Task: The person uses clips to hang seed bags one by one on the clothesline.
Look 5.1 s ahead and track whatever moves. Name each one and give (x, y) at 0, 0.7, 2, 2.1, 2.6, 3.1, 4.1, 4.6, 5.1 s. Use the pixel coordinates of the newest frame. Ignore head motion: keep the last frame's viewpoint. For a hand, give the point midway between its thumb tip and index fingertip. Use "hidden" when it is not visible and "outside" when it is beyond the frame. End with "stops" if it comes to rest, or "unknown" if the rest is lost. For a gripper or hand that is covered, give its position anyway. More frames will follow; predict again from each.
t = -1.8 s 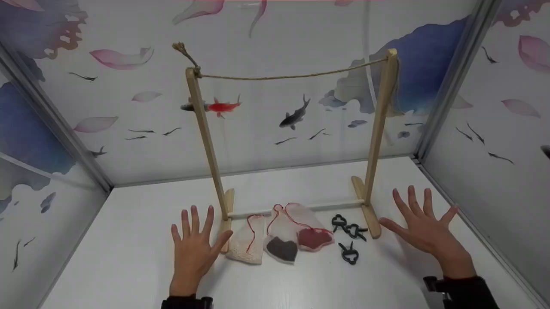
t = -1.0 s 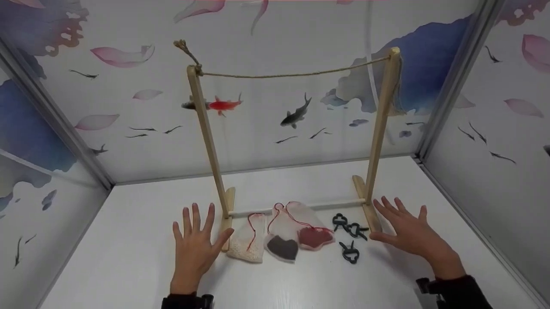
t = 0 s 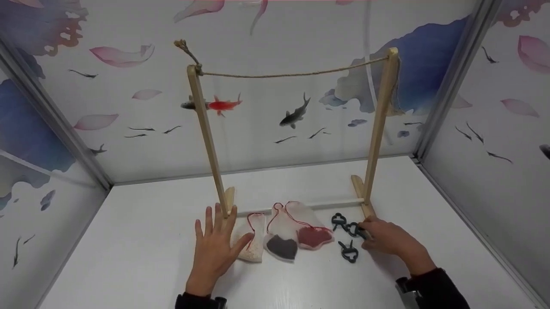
dark green clip: (354, 229) (351, 229) (309, 268) (309, 268) (303, 260) (305, 261) (332, 216) (353, 140) (346, 134)
left hand: (248, 222) (277, 230) (316, 270) (315, 271) (311, 261) (313, 260) (295, 239) (283, 208) (297, 204)
right hand: (363, 238) (362, 234) (323, 267) (323, 267) (317, 262) (318, 258) (343, 215) (365, 142) (358, 133)

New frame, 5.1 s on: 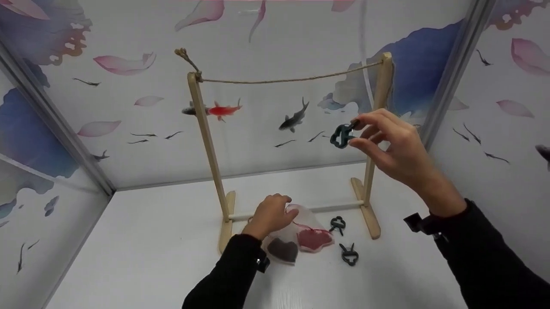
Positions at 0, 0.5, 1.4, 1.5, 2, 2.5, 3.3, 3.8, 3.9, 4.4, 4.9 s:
mesh bag of red seeds: (311, 232) (313, 234) (312, 198) (311, 190) (326, 136) (333, 114) (336, 109) (344, 111) (343, 111) (342, 115) (340, 119)
dark green clip: (342, 136) (341, 145) (350, 141) (351, 138) (352, 110) (360, 69) (352, 81) (349, 83) (348, 83) (342, 86) (343, 89)
left hand: (297, 207) (298, 212) (308, 181) (308, 173) (316, 118) (321, 96) (326, 90) (332, 91) (333, 91) (332, 94) (328, 101)
right hand: (355, 136) (355, 143) (362, 139) (363, 136) (364, 108) (371, 66) (363, 73) (360, 74) (359, 75) (354, 79) (368, 97)

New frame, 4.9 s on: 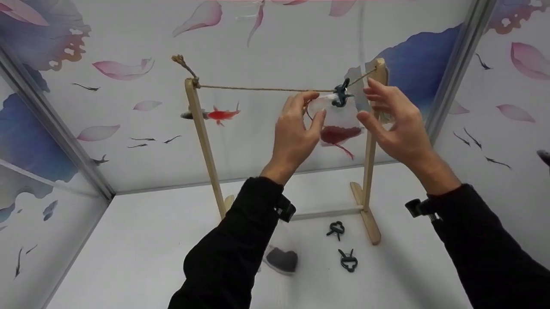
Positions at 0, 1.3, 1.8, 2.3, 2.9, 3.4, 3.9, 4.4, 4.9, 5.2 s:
dark green clip: (348, 261) (348, 261) (343, 263) (329, 245) (319, 238) (317, 238) (315, 235) (310, 225) (319, 230) (320, 229)
left hand: (325, 106) (320, 229) (332, 252) (328, 243) (328, 239) (328, 239) (325, 236) (318, 226) (327, 231) (327, 231)
right hand: (365, 102) (350, 249) (349, 258) (339, 243) (335, 239) (333, 239) (331, 237) (332, 230) (335, 230) (336, 230)

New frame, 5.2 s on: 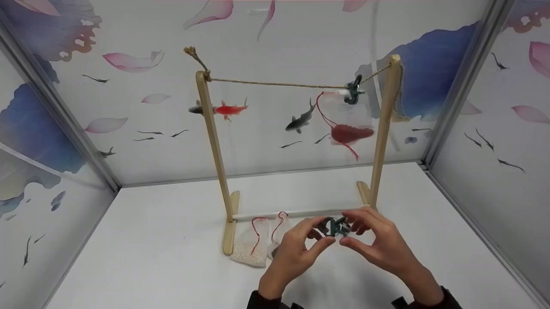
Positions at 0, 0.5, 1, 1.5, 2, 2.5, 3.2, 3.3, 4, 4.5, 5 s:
mesh bag of black seeds: (277, 238) (277, 238) (277, 238) (294, 252) (300, 260) (302, 264) (304, 261) (304, 261) (304, 247) (304, 201) (299, 143)
dark green clip: (332, 227) (333, 227) (340, 228) (339, 230) (340, 230) (340, 231) (340, 230) (340, 231) (341, 226) (340, 187) (330, 112)
left hand: (335, 229) (336, 229) (297, 215) (290, 234) (298, 241) (296, 251) (301, 243) (302, 240) (305, 231) (304, 186) (298, 130)
right hand: (344, 228) (347, 228) (350, 228) (349, 230) (350, 231) (350, 232) (349, 233) (349, 233) (352, 227) (348, 192) (340, 116)

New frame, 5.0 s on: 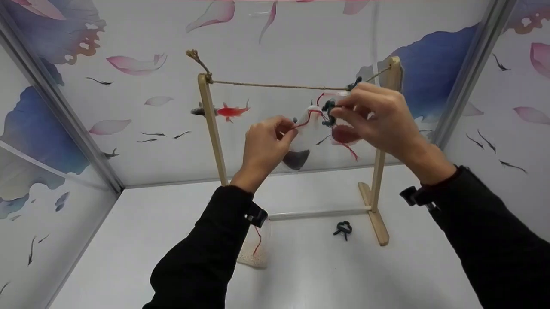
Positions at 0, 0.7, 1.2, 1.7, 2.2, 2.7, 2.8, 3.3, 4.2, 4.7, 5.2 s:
mesh bag of black seeds: (299, 144) (295, 130) (298, 130) (298, 136) (302, 141) stops
dark green clip: (330, 113) (320, 86) (312, 91) (312, 89) (310, 99) stops
left hand: (299, 131) (293, 115) (298, 112) (298, 117) (298, 120) (296, 128) (294, 129) (293, 157) (311, 213) (318, 224) (322, 235)
right hand: (340, 117) (327, 79) (317, 84) (317, 85) (323, 95) (338, 106) (343, 112) (353, 158) (349, 210) (349, 231) (352, 238)

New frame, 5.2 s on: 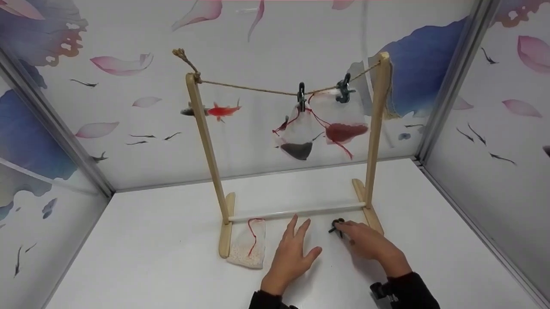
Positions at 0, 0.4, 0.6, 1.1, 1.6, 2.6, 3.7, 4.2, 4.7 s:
dark green clip: (337, 227) (337, 229) (337, 234) (337, 240) (333, 245) (320, 243) (318, 241) (316, 238) (314, 238)
left hand: (318, 233) (317, 239) (318, 242) (319, 246) (319, 249) (319, 241) (316, 239) stops
right hand: (347, 235) (346, 236) (346, 236) (343, 242) (338, 247) (324, 246) (322, 242) stops

